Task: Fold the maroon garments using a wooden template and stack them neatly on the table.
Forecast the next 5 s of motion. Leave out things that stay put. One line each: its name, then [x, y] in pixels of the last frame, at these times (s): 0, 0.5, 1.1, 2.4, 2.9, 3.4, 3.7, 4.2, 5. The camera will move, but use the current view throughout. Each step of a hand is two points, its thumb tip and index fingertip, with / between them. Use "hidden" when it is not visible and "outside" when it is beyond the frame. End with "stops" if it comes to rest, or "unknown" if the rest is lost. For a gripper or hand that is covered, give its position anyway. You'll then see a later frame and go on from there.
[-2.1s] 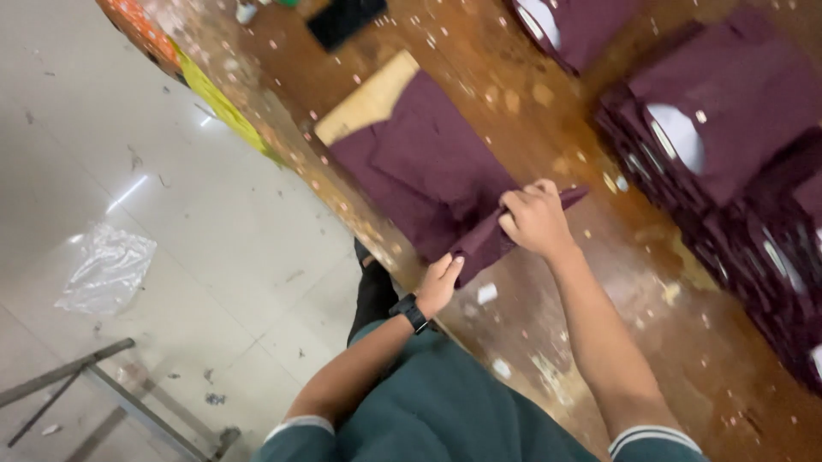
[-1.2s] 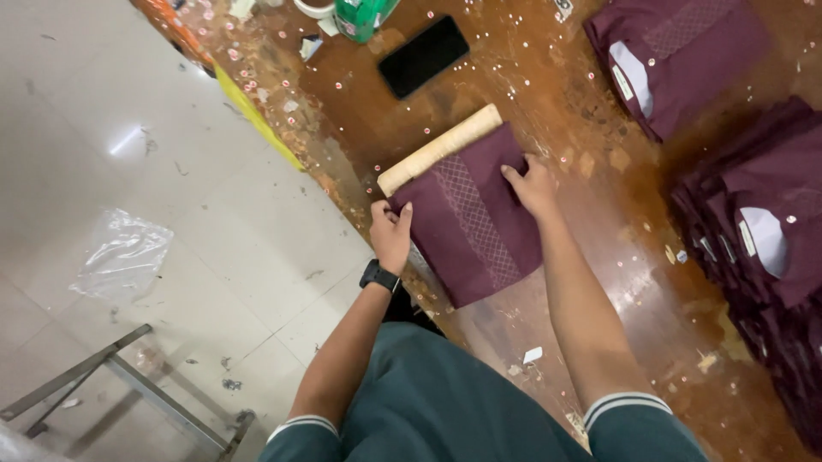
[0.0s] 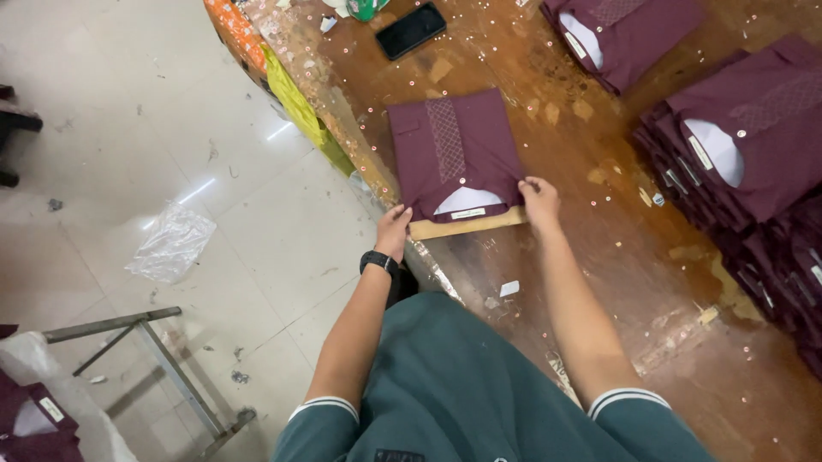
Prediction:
maroon shirt with patterned placket: [455, 155] [455, 154] [453, 147] [441, 147] [430, 156] [505, 217] [576, 301] [674, 375] outside
wooden template board: [467, 223] [469, 223] [604, 258] stops
left hand: [409, 210]/[406, 208] [415, 210]/[410, 205] [396, 189]/[393, 189] [378, 157]/[377, 160] [378, 155]/[376, 157] [468, 186]/[465, 187] [559, 247]/[554, 248] [673, 332]/[665, 330] outside
right hand: [521, 183]/[526, 179] [522, 185]/[524, 187] [492, 233]/[488, 238] [505, 191]/[516, 194] [471, 189]/[472, 190] [536, 252]/[561, 247] [631, 333]/[638, 325] [741, 419]/[739, 407] outside

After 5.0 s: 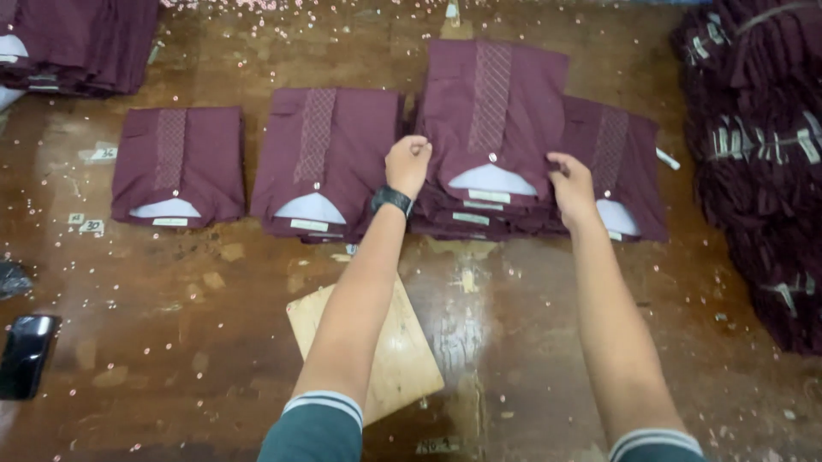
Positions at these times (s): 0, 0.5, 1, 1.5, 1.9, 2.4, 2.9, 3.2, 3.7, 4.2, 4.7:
left hand: [428, 144]/[424, 141] [407, 204]/[400, 196] outside/[340, 451] outside/[333, 457] outside outside outside outside outside outside outside
right hand: [552, 173]/[549, 153] [579, 222]/[588, 215] outside/[408, 452] outside/[402, 458] outside outside outside outside outside outside outside

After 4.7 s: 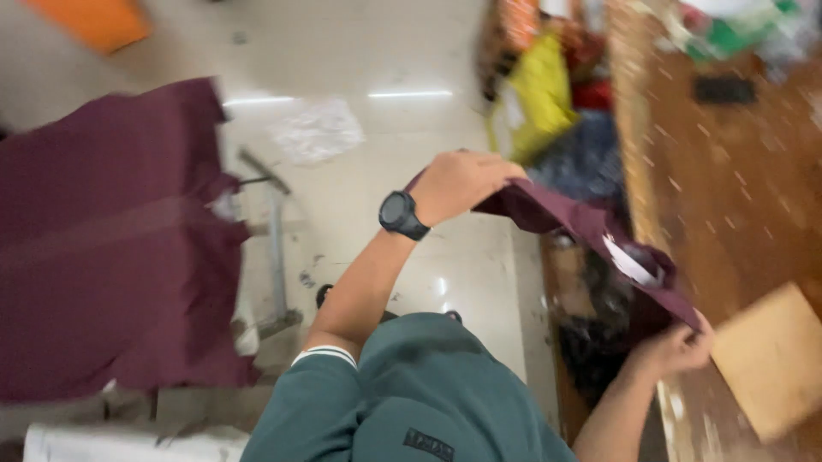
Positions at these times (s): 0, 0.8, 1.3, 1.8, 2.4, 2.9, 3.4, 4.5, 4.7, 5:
wooden template board: [771, 362] [771, 362] [771, 362] hidden hidden outside outside [677, 188] stops
maroon shirt with patterned placket: [584, 237] [762, 456] [773, 260] [732, 281] [732, 281] [732, 281] [732, 281] [732, 281] [732, 281] [743, 285]
left hand: [505, 176]/[518, 179] [729, 315]/[720, 321] [693, 159]/[701, 143] [776, 185]/[785, 175] [789, 313]/[805, 307] [774, 319]/[796, 318] [768, 215]/[784, 211] [726, 101]/[712, 102] [644, 127]/[647, 124] [643, 187]/[635, 184]

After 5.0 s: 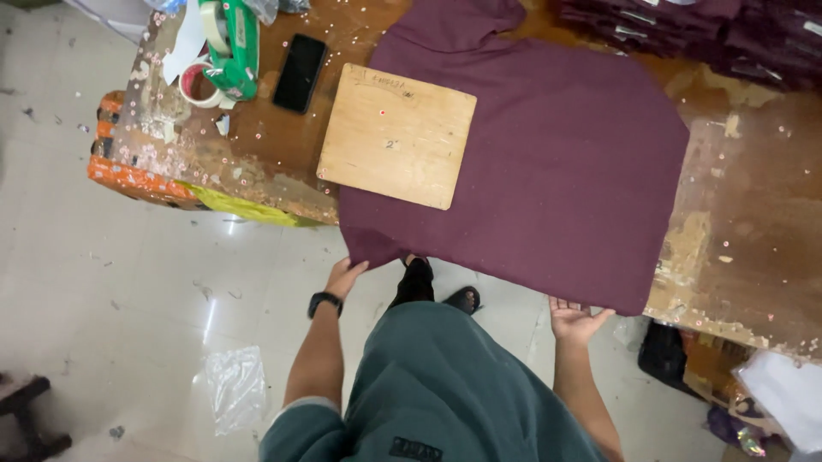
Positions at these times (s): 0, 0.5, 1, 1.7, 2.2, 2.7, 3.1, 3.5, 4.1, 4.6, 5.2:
maroon shirt with patterned placket: [516, 167] [528, 137] [524, 134] [524, 123] [507, 157] [506, 174] [506, 174] [506, 174] [486, 164] [478, 161] [467, 157]
left hand: [370, 261]/[366, 252] [385, 118]/[373, 95] [452, 168]/[461, 145] outside [382, 103]/[380, 107] [466, 109]/[468, 93] [481, 149]/[483, 131] [498, 159]/[490, 148] [656, 263]/[667, 236] [617, 234]/[617, 234] [569, 242]/[549, 213]
right hand: [611, 306]/[585, 291] [681, 243]/[675, 242] [503, 209]/[515, 186] [609, 60]/[615, 28] [627, 173]/[632, 159] [565, 205]/[581, 188] [579, 201]/[598, 179] [681, 186]/[698, 176] [680, 156]/[683, 151] [648, 132]/[653, 116] [603, 189]/[584, 178]

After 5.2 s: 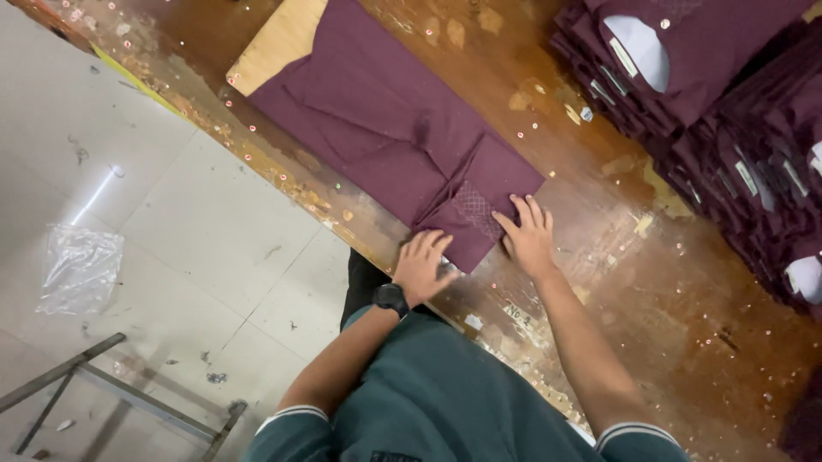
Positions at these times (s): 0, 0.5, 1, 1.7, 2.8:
wooden template board: [276, 45] [276, 45] [282, 36] [395, 194] [548, 255]
maroon shirt with patterned placket: [405, 141] [371, 108] [354, 102] [373, 116] [370, 116]
left hand: [453, 270]/[448, 235] [312, 116]/[313, 127] [247, 95]/[241, 104] [314, 209]/[317, 188] [332, 198]/[324, 200]
right hand: [509, 234]/[497, 215] [324, 63]/[334, 58] [330, 9]/outside [449, 144]/[432, 129] [605, 304]/[601, 301]

